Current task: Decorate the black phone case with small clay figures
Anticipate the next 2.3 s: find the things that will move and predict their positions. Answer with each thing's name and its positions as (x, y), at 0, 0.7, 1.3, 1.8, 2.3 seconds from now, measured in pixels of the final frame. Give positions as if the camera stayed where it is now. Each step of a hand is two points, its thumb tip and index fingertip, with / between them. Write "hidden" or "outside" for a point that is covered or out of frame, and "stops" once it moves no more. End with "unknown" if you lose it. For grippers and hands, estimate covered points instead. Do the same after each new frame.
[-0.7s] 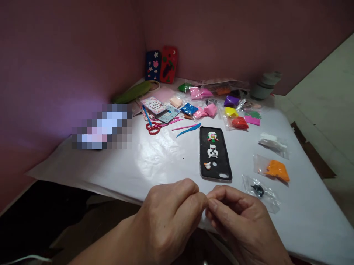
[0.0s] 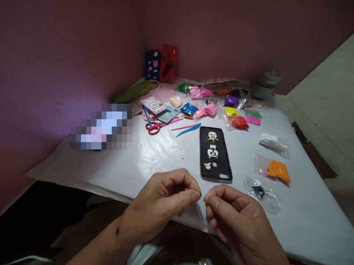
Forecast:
left hand: (201, 193)/(197, 203) (200, 184)/(193, 194) (191, 173)/(185, 187) (193, 174)/(191, 191) (194, 173)/(195, 191)
right hand: (204, 197)/(206, 209) (205, 196)/(203, 202) (209, 196)/(205, 199) (210, 198)/(208, 206) (211, 197)/(206, 204)

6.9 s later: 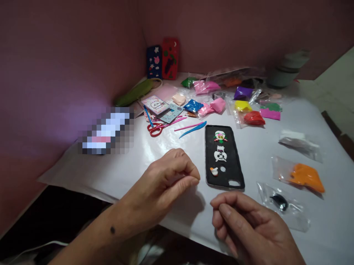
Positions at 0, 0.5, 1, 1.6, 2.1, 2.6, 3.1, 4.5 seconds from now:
left hand: (194, 176)/(195, 191) (206, 201)/(213, 215) (209, 214)/(222, 217) (205, 207)/(216, 214) (206, 205)/(218, 212) (211, 206)/(220, 219) (209, 213)/(211, 236) (210, 194)/(205, 192)
right hand: (215, 202)/(209, 207) (211, 198)/(211, 213) (212, 198)/(215, 219) (211, 200)/(210, 214) (211, 201)/(213, 213) (211, 198)/(214, 214) (208, 208)/(214, 221) (210, 202)/(212, 217)

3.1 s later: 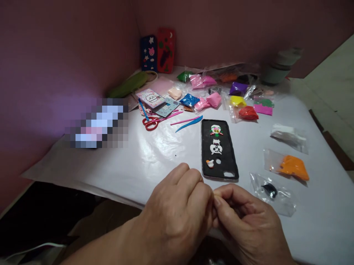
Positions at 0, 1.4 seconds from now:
left hand: (206, 201)/(207, 222) (206, 183)/(201, 182)

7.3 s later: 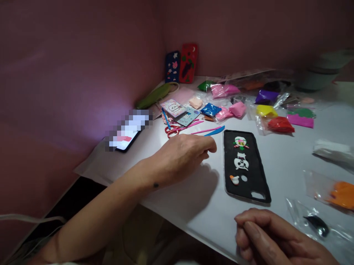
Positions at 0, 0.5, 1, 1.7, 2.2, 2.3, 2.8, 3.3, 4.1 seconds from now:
clear bag of black clay: (318, 227) (318, 227) (318, 227) (318, 227) (313, 239) (314, 242) outside outside (307, 197)
left hand: (204, 152)/(212, 156) (206, 161)/(214, 162) (231, 199)/(237, 196) (260, 247)/outside (257, 228)/(260, 250) (260, 232)/(263, 254) (308, 256)/outside (307, 264)/outside (213, 144)/(211, 146)

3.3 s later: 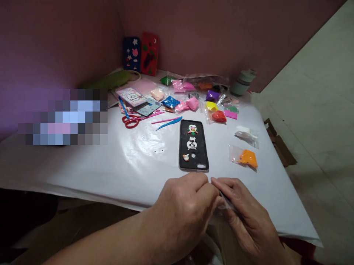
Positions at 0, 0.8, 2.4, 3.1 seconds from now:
clear bag of black clay: (223, 202) (226, 162) hidden (221, 171)
blue plastic sculpting tool: (169, 123) (169, 123) hidden (140, 138)
left hand: (216, 196)/(215, 206) (162, 127)/(161, 129) unknown
right hand: (225, 203)/(211, 181) (229, 171)/(227, 154) (214, 145)/(212, 145) (211, 144)/(209, 146)

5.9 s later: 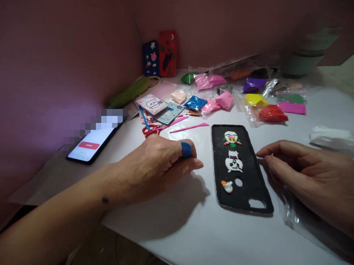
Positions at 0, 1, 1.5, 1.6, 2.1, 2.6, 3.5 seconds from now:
left hand: (196, 162)/(190, 169) (194, 163)/(188, 169) (195, 162)/(189, 169) (196, 161)/(189, 168) (196, 163)/(189, 168) (197, 162)/(189, 168) (220, 175)/(210, 178)

